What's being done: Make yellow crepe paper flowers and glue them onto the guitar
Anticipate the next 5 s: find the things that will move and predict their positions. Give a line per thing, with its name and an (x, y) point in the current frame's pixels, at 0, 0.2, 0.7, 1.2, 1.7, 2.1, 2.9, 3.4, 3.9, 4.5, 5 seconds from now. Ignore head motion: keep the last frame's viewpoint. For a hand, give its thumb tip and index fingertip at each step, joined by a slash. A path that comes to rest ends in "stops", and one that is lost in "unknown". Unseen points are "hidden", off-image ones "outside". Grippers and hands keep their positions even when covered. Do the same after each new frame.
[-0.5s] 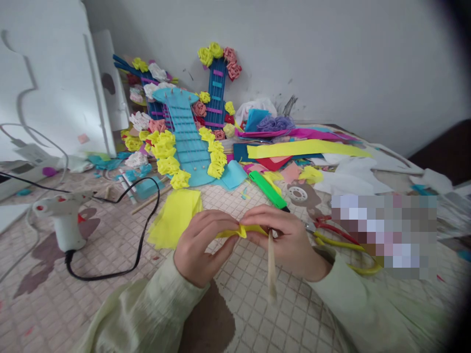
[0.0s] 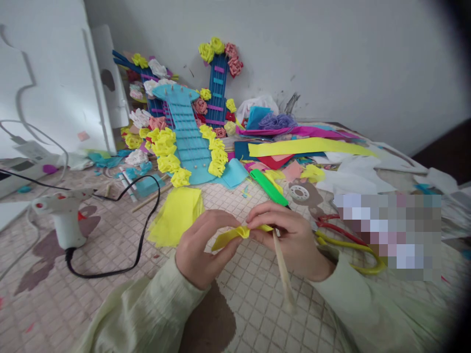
yellow crepe paper flower: (241, 233) (244, 238) (245, 243) (243, 251) (238, 239) (232, 235) (233, 234) (232, 234) (233, 236) (235, 240) (237, 244)
wooden stick: (281, 263) (297, 257) (300, 224) (301, 223) (291, 234) (265, 208) (273, 188) (301, 181) (282, 193) (252, 222) (254, 225)
left hand: (239, 238)/(242, 226) (240, 239)/(238, 226) (196, 196)/(198, 186) (208, 206)/(214, 201) (246, 241)/(241, 241) (236, 229)/(232, 226) (234, 227)/(232, 225) (235, 227)/(232, 225) (237, 228)/(233, 227) (237, 229)/(234, 225) (239, 231)/(238, 228)
right hand: (249, 231)/(247, 231) (249, 234)/(252, 232) (256, 224)/(257, 220) (251, 230)/(255, 225) (245, 235)/(244, 225) (270, 209)/(253, 203) (280, 199)/(274, 194) (304, 185)/(294, 180) (280, 195)/(280, 183) (250, 225)/(246, 230) (250, 226)/(241, 228)

